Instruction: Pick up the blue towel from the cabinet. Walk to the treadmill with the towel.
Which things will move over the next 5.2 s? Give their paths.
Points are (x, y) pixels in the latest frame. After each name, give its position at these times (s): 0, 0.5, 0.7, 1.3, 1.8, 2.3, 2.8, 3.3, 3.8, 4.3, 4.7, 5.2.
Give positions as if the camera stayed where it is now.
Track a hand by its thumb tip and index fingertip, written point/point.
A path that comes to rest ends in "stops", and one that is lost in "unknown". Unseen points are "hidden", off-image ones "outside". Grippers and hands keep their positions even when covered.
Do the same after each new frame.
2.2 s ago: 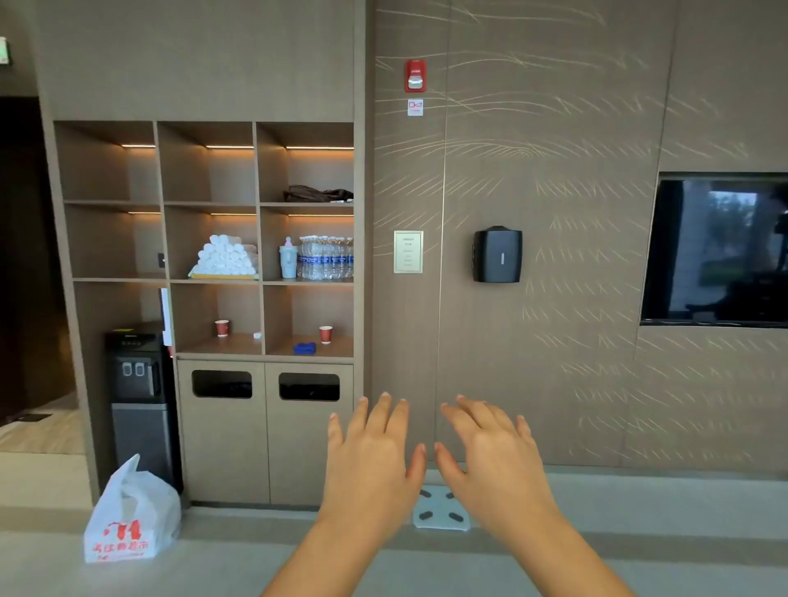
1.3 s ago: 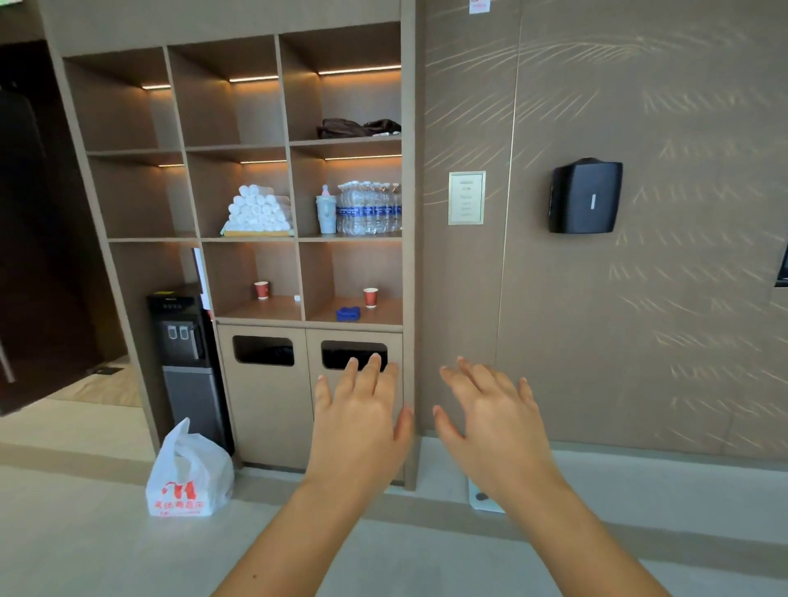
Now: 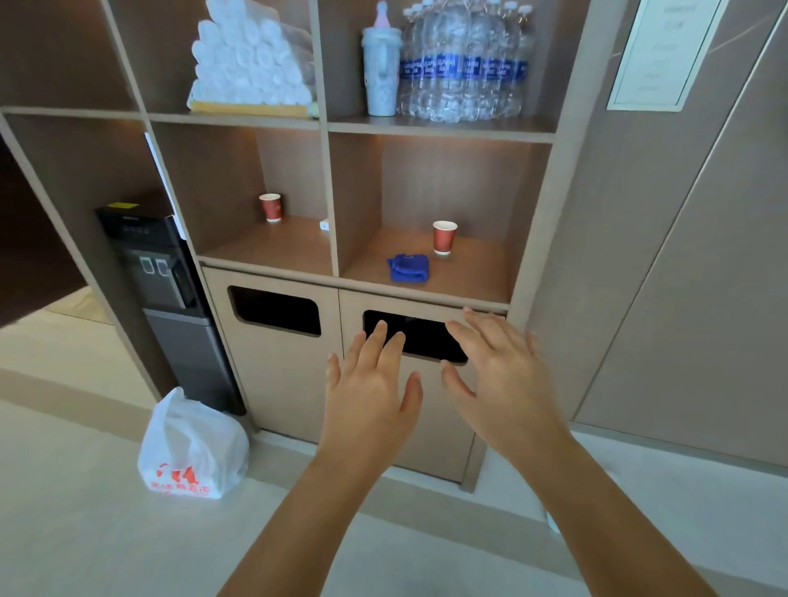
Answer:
blue towel: (409, 267) (409, 267) (409, 267) (409, 267) (409, 272) (409, 278) (416, 273) (487, 296) (729, 459) outside hidden hidden
left hand: (416, 365)/(401, 318) (389, 287)/(384, 281) (391, 284)/(387, 280) (385, 277)/(385, 270) (385, 291)/(385, 277) (381, 286)/(384, 276) (397, 266)/(401, 257) (474, 282)/(486, 267) (682, 425)/(710, 421) outside unknown
right hand: (448, 363)/(453, 330) (419, 274)/(424, 265) (413, 271)/(417, 261) (397, 272)/(405, 265) (393, 285)/(400, 271) (400, 288)/(402, 271) (414, 273)/(419, 263) (486, 290)/(495, 277) (730, 462)/(758, 434) outside unknown

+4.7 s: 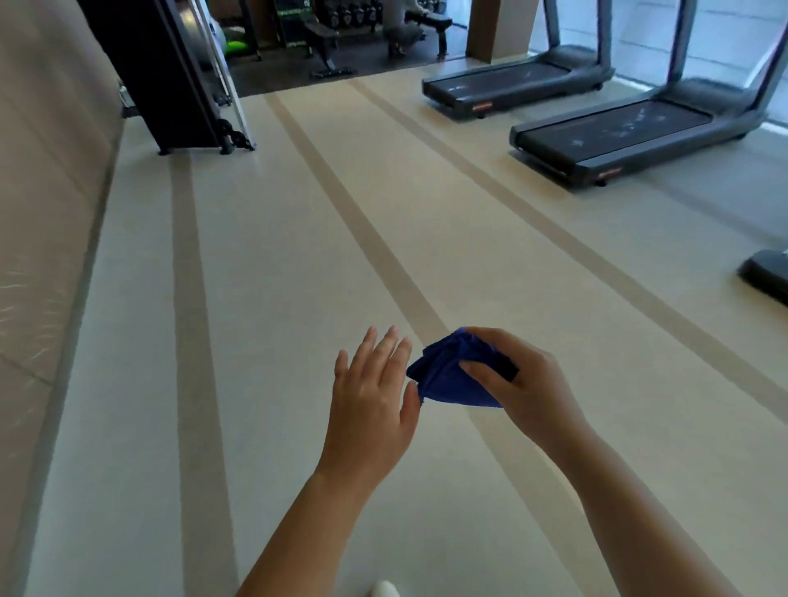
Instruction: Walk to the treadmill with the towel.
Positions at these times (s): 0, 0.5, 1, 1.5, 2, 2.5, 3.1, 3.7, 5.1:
blue towel: (463, 368) (497, 182) (505, 107) (476, 56) (472, 36) (461, 27) (438, 10) outside outside
left hand: (411, 378)/(406, 344) (470, 192)/(470, 179) (473, 124)/(472, 117) (453, 65)/(453, 62) (454, 43)/(454, 42) (444, 34)/(443, 34) (426, 17)/(426, 16) (431, 7)/(431, 3) outside
right hand: (464, 362)/(457, 333) (499, 187)/(495, 166) (508, 117)/(505, 98) (481, 63)/(479, 49) (476, 41)/(475, 30) (464, 30)/(463, 24) (441, 12)/(441, 7) (444, 1)/outside outside

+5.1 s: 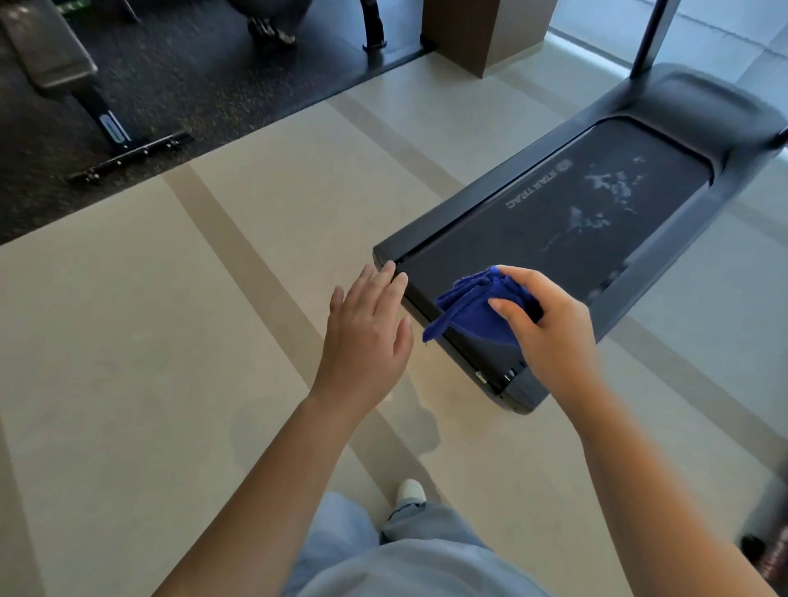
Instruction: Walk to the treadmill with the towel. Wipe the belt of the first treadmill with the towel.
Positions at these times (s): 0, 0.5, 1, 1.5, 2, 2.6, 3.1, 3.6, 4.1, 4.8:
blue towel: (486, 308) (360, 151) (356, 69) (412, 9) outside outside (523, 25) (502, 111) (460, 232) (448, 282)
left hand: (404, 316)/(399, 283) (314, 140)/(320, 126) (326, 57)/(336, 51) outside outside outside (537, 8)/(556, 12) (548, 98)/(565, 101) (483, 233)/(492, 242) (468, 268)/(479, 282)
right hand: (498, 298)/(490, 268) (370, 145)/(365, 125) (362, 64)/(364, 49) (418, 6)/outside outside outside (523, 24)/(540, 23) (499, 112)/(509, 115) (456, 232)/(461, 238) (451, 270)/(454, 286)

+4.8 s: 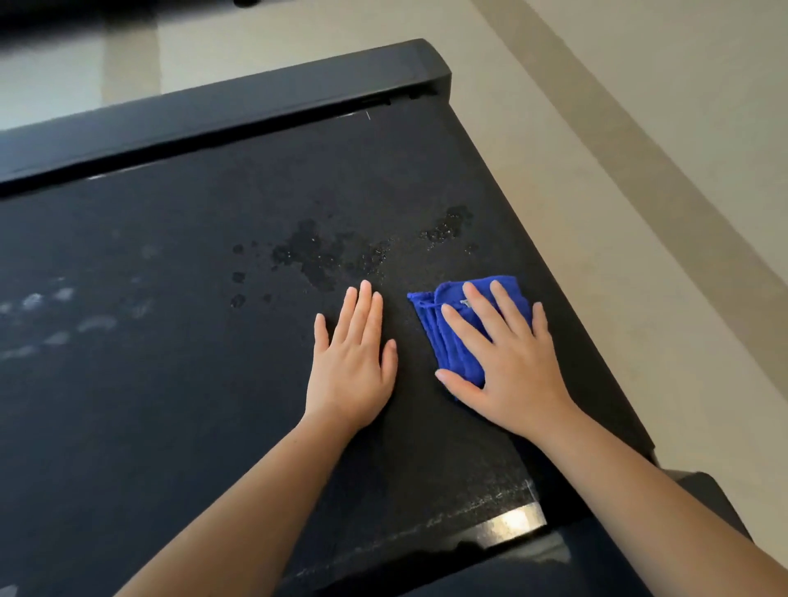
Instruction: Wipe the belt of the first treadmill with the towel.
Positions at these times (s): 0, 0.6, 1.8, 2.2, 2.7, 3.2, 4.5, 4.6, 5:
blue towel: (473, 325) (430, 193) (469, 268) (412, 144) (451, 237) (401, 126) (502, 412) (458, 405) (374, 319)
left hand: (390, 339)/(374, 288) (391, 341)/(373, 300) (393, 338)/(374, 294) (391, 340)/(372, 296) (393, 342)/(373, 299) (393, 338)/(375, 300) (376, 329)/(368, 285) (354, 328)/(352, 285) (272, 336)/(241, 297)
right hand: (442, 369)/(451, 315) (404, 200)/(417, 160) (446, 306)/(449, 254) (381, 167)/(397, 126) (424, 265)/(433, 225) (371, 146)/(387, 113) (450, 446)/(471, 379) (413, 444)/(430, 377) (344, 354)/(353, 306)

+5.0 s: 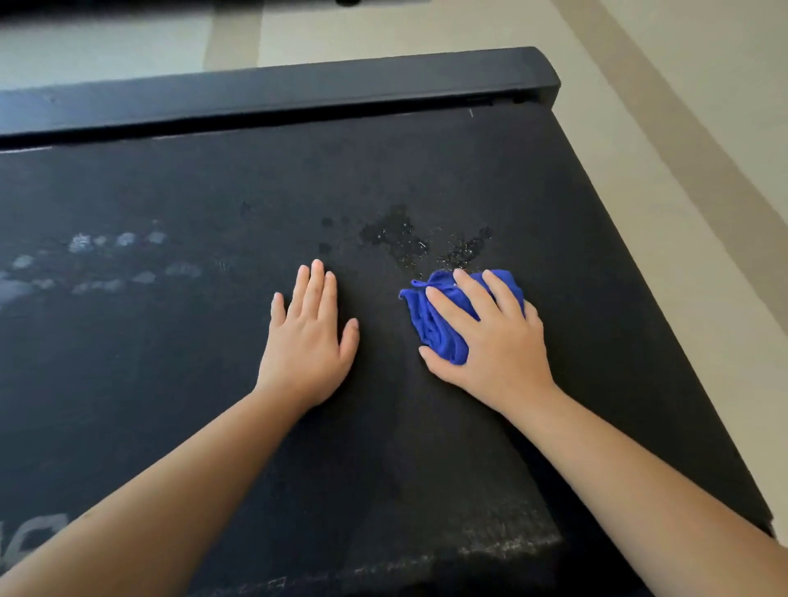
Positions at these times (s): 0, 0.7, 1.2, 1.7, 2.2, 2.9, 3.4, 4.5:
blue towel: (461, 313) (454, 328) (472, 234) (438, 221) (450, 248) (427, 144) (415, 163) (451, 316)
right hand: (425, 343)/(436, 296) (420, 362)/(430, 312) (435, 258)/(456, 218) (404, 246)/(419, 208) (416, 271)/(432, 235) (397, 164)/(416, 132) (385, 183)/(401, 147) (411, 348)/(435, 296)

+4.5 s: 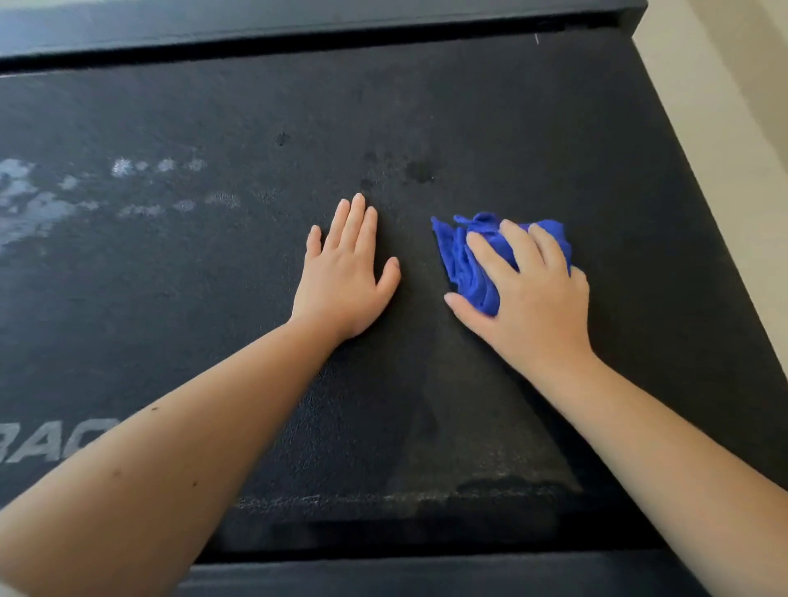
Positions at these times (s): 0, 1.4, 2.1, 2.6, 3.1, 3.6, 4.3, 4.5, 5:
blue towel: (499, 260) (421, 238) (405, 192) (396, 50) (401, 116) (424, 221) (422, 218) (430, 360) (429, 326)
left hand: (390, 253)/(367, 200) (342, 214)/(322, 166) (343, 215)/(327, 174) (342, 222)/(326, 186) (344, 222)/(329, 187) (337, 214)/(324, 164) (342, 220)/(325, 173) stops
right hand: (453, 290)/(482, 239) (383, 271)/(399, 220) (364, 230)/(383, 181) (357, 69)/(383, 36) (362, 137)/(383, 99) (384, 250)/(404, 210) (380, 245)/(406, 199) (386, 392)/(402, 330) (390, 364)/(410, 299)

